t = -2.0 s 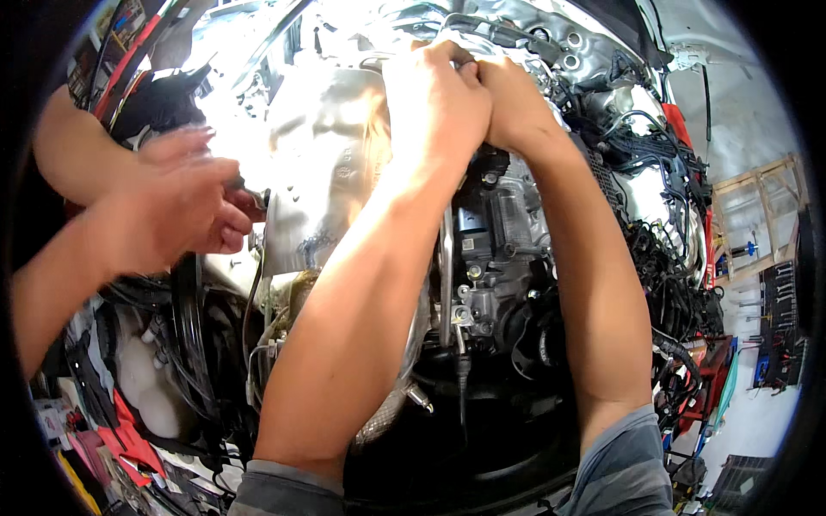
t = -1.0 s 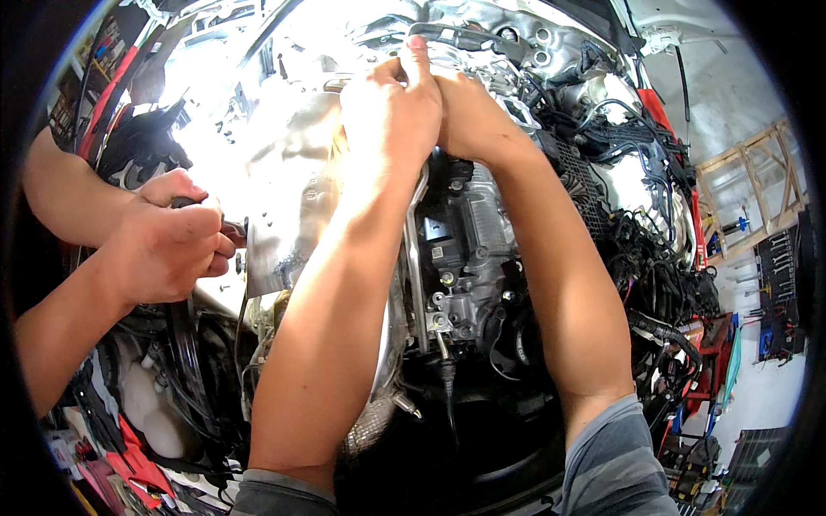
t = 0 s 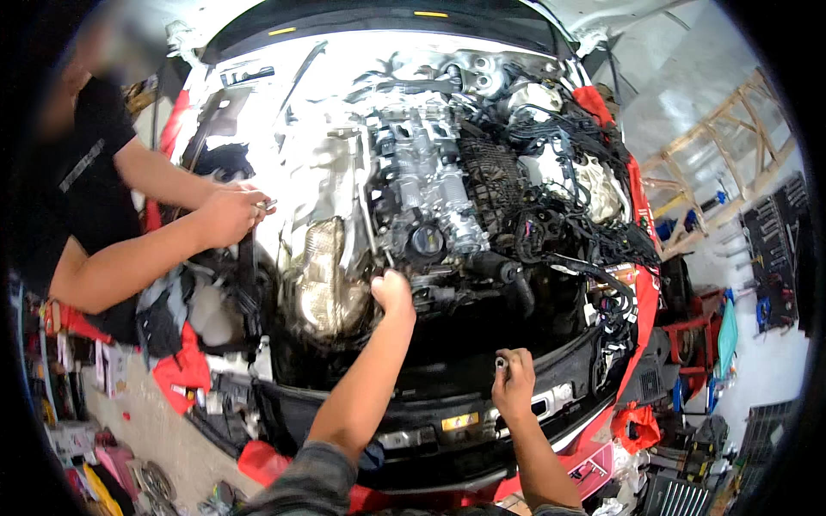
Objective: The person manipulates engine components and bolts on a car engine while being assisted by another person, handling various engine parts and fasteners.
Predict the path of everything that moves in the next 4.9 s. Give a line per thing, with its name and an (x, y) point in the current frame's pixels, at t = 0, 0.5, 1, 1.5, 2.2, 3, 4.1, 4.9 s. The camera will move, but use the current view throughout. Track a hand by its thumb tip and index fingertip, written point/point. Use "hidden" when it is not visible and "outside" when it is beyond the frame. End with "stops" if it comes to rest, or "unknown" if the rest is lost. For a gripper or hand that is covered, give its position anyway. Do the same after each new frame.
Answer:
chrome deep socket: (501, 366) (493, 345) (489, 343) (488, 338) (487, 338) (486, 338) (489, 339) (521, 330)
left hand: (389, 272)/(390, 275) (376, 250)/(386, 257) (374, 257)/(378, 256) (370, 250)/(371, 255) (375, 250)/(378, 250) (371, 251)/(377, 253) (379, 253)/(381, 253) (351, 259)/(332, 235)
right hand: (500, 367)/(501, 353) (495, 350)/(496, 343) (490, 348)/(492, 344) (490, 346)/(492, 342) (489, 346)/(493, 343) (487, 347)/(492, 343) (489, 348)/(493, 342) (513, 331)/(513, 339)

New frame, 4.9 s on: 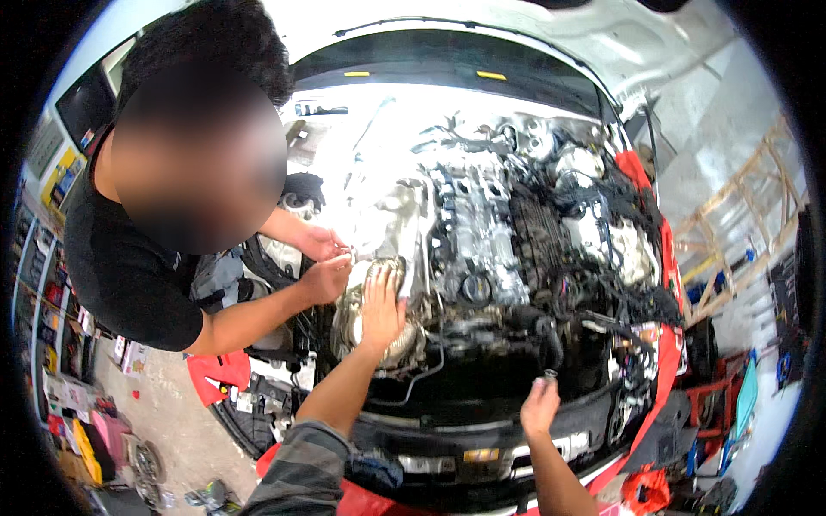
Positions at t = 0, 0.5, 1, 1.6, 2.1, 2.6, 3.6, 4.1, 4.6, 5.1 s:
chrome deep socket: (549, 377) (401, 143) (399, 159) (397, 163) (399, 163) (397, 164) (407, 163) (399, 171) (397, 162) (397, 162)
right hand: (541, 377)/(540, 384) (391, 155)/(394, 153) (387, 165)/(390, 161) (383, 163)/(395, 169) (386, 170)/(397, 171) (389, 171)/(396, 170) (394, 166)/(402, 165) (388, 172)/(397, 171) stops

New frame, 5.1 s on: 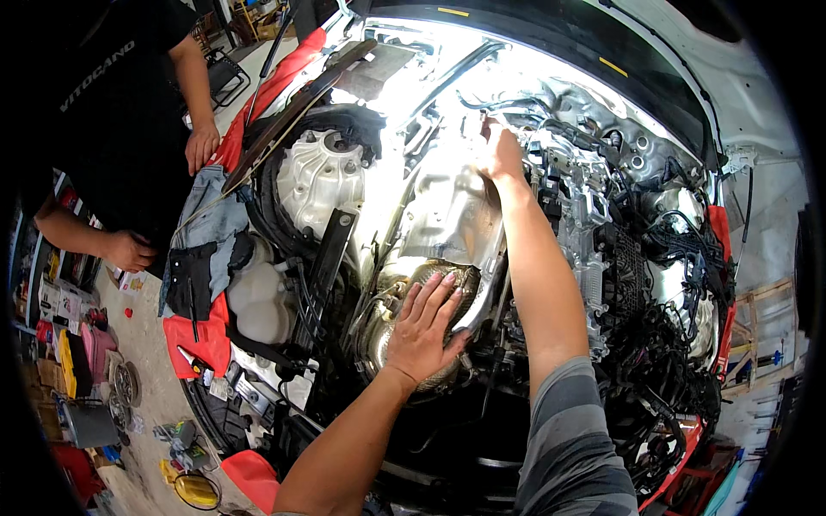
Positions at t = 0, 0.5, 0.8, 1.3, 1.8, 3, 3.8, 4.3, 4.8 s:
chrome deep socket: (488, 128) (484, 129) (485, 126) (485, 127) (486, 122) (490, 126) (485, 126) outside outside
right hand: (471, 133)/(481, 134) (469, 129)/(485, 129) (466, 135)/(483, 134) (470, 125)/(483, 121) (471, 130)/(483, 121) (472, 126)/(483, 125) (468, 131)/(482, 130) outside outside

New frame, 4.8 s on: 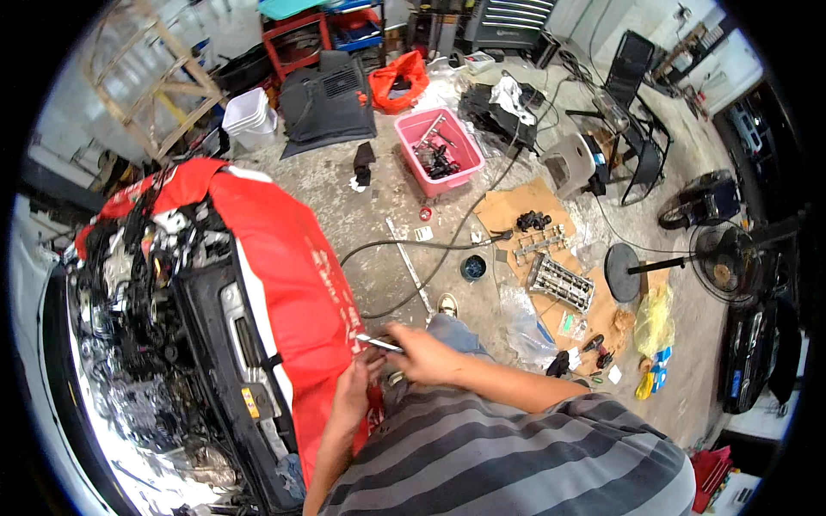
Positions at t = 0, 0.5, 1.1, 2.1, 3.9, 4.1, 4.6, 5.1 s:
chrome deep socket: (377, 342) (413, 216) (468, 162) (600, 382) (583, 460) (531, 468) (405, 475) (276, 493)
chrome ratchet wrench: hidden hidden hidden hidden (567, 458) (526, 447) (400, 463) (271, 488)
left hand: (349, 360)/(362, 350) (409, 208)/(417, 214) (481, 149)/(479, 158) (598, 390)/(593, 382) (583, 454)/(579, 463) (534, 463)/(524, 473) (400, 487)/(411, 471) (289, 485)/(271, 490)
right hand: (391, 355)/(381, 332) (479, 233)/(475, 228) (444, 456)/(441, 456) (441, 463)/(438, 459) (566, 438)/(556, 457) (534, 442)/(510, 458) (411, 445)/(370, 481) (268, 492)/(264, 487)

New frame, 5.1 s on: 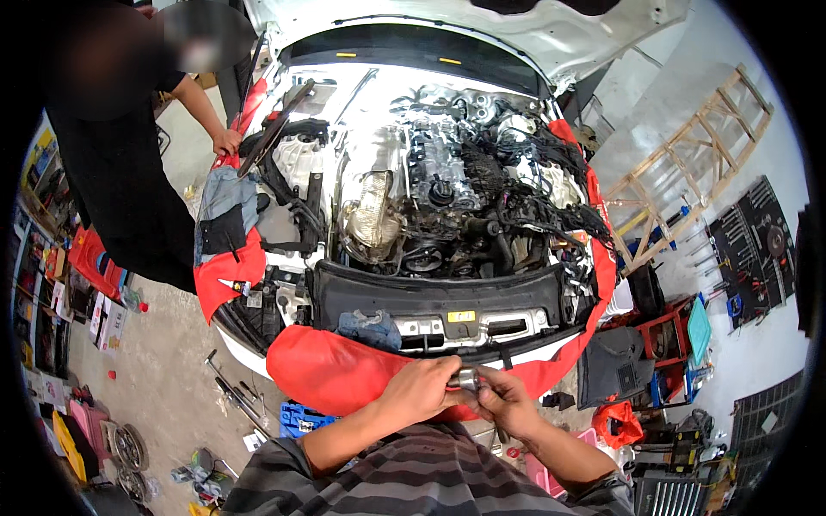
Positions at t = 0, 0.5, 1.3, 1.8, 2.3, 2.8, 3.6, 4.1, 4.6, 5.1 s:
chrome deep socket: (457, 381) (456, 228) (424, 181) (424, 183) hidden hidden hidden hidden hidden hidden
chrome ratchet wrench: (478, 387) (472, 221) (429, 177) (430, 175) (460, 159) (436, 176) (444, 148) (435, 142) (449, 108) (404, 128)
left hand: (468, 399)/(455, 372) (442, 215)/(454, 241) (426, 218)/(423, 215) (430, 198)/(415, 181) (424, 190)/(425, 186) (425, 191)/(427, 187) (425, 187)/(424, 186) (424, 189)/(423, 185) (411, 149)/(410, 146) (409, 152)/(409, 148)
right hand: (482, 387)/(466, 369) (463, 232)/(466, 211) (423, 180)/(429, 175) (421, 182)/(431, 178) (427, 180)/(431, 178) (436, 186)/(429, 174) (425, 178)/(432, 171) (423, 174)/(430, 171) (403, 136)/(414, 127) (391, 135)/(414, 137)

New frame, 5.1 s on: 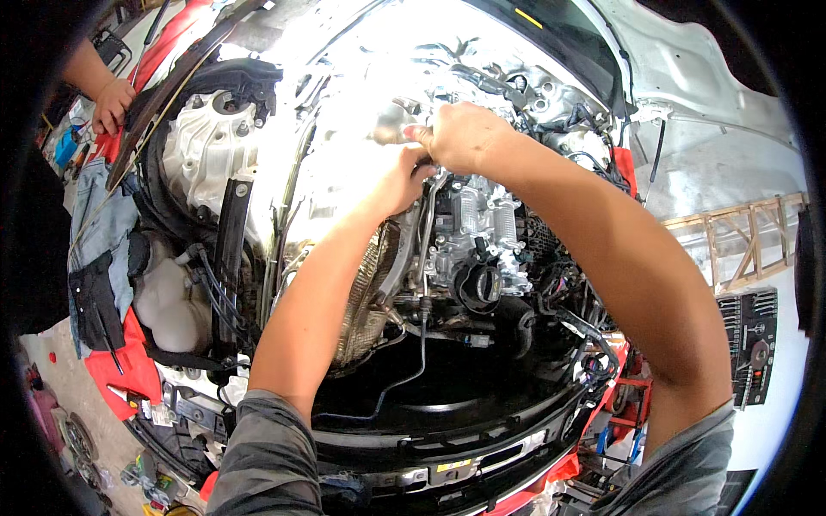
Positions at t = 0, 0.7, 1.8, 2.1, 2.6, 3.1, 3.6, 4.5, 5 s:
chrome ratchet wrench: (439, 124) (502, 79) (521, 89) (484, 58) (471, 86) (481, 82) (492, 84) (537, 124) (531, 140)
left hand: (431, 169)/(432, 158) (455, 175)/(447, 164) (449, 165)/(443, 154) (475, 99)/(466, 89) (476, 111)/(463, 94) (476, 107)/(458, 98) (471, 103)/(472, 99) (474, 110)/(462, 99) (478, 111)/(462, 104)
right hand: (407, 133)/(453, 147) (431, 143)/(458, 139) (431, 135)/(458, 122) (470, 74)/(488, 68) (470, 88)/(478, 91) (469, 86)/(476, 67) (478, 89)/(494, 91) (464, 81)/(478, 93) (469, 76)/(482, 91)

